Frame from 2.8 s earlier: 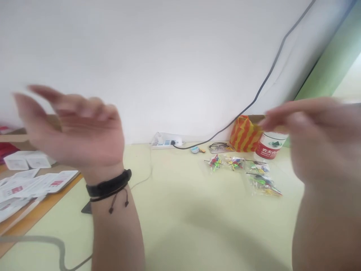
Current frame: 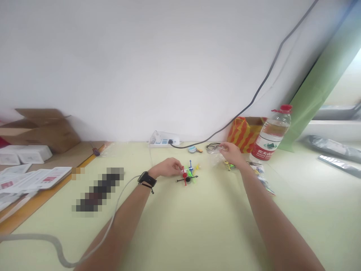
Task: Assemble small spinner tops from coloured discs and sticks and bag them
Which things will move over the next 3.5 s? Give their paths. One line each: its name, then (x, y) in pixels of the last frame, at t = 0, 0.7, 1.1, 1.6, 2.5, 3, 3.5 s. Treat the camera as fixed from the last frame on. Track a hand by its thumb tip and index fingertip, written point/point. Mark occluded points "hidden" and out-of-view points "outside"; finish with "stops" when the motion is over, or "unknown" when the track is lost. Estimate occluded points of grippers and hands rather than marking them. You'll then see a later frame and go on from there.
white spinner top: (183, 170) (171, 160) (170, 159) (176, 154) (174, 169) stops
red spinner top: (185, 175) (185, 175) (185, 175) (185, 175) (186, 181) (185, 165) (182, 157)
blue spinner top: (191, 169) (192, 170) (195, 174) (198, 179) stops
yellow spinner top: (197, 167) (199, 172) (200, 176) hidden hidden (202, 177) (202, 177)
left hand: (184, 175)/(183, 174) (174, 158)/(168, 160) (176, 160)/(173, 159) (178, 159)/(177, 161) (175, 173)/(175, 168) (182, 166)/(181, 163) (183, 165)/(182, 165)
right hand: (221, 149)/(219, 147) (188, 175)/(184, 173) (194, 187)/(196, 189) (175, 159)/(175, 157) (190, 179)/(184, 177) (188, 170)/(187, 168) (185, 161)/(181, 161)

